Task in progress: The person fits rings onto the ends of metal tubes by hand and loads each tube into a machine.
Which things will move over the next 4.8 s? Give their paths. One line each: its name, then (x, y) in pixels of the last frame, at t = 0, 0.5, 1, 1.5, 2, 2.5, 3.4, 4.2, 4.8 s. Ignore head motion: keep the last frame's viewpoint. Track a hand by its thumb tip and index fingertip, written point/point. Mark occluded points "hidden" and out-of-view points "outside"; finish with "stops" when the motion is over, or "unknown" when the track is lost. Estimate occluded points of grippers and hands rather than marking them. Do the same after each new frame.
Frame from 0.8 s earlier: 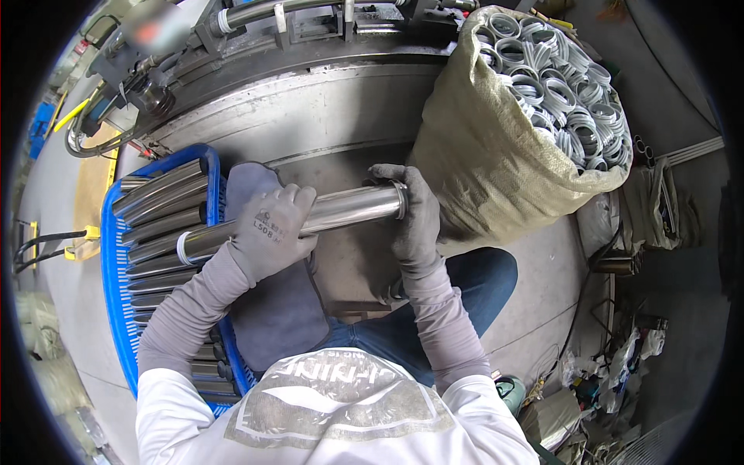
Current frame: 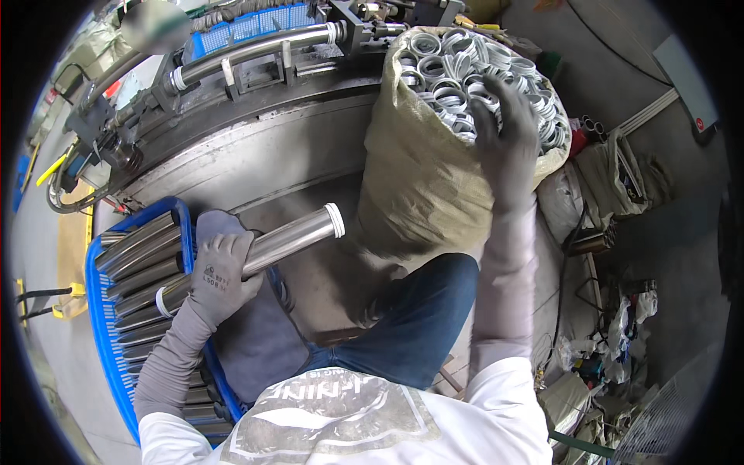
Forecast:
shiny metal tube: (250, 258) (244, 271) (252, 260) (249, 95) (259, 37) (260, 51) stops
shiny metal tube: hidden hidden hidden hidden hidden (148, 230) (210, 258) (252, 254) (246, 204)
white threaded ring: (335, 220) (341, 249) (345, 247) (353, 95) (341, 29) (336, 35) stops
white threaded ring: hidden hidden (460, 143) (351, 226) (352, 227) (365, 228) (338, 228) (345, 235) (331, 141)
left hand: (255, 276)/(249, 236) (259, 288)/(257, 247) (251, 289)/(257, 244) (255, 130)/(261, 91) (266, 52)/(269, 21) (160, 203)/(160, 185) (227, 265)/(226, 240) (299, 260)/(295, 232) (243, 230)/(234, 189)
right hand: (477, 106)/(487, 78) (488, 103)/(494, 93) (481, 146)/(461, 127) (356, 230)/(345, 210) (354, 235)/(349, 215) (371, 228)/(358, 208) (341, 206)/(324, 211) (343, 223)/(335, 216) (485, 30)/(507, 21)

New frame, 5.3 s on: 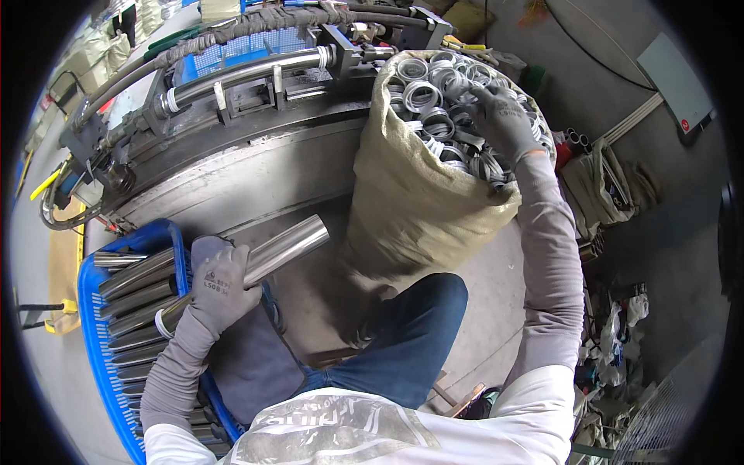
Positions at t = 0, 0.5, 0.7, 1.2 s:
white threaded ring: hidden hidden (512, 126) (401, 211)
right hand: (468, 107)/(470, 89) (475, 147)/(494, 107) (477, 155)/(498, 127) (412, 215)/(399, 175)

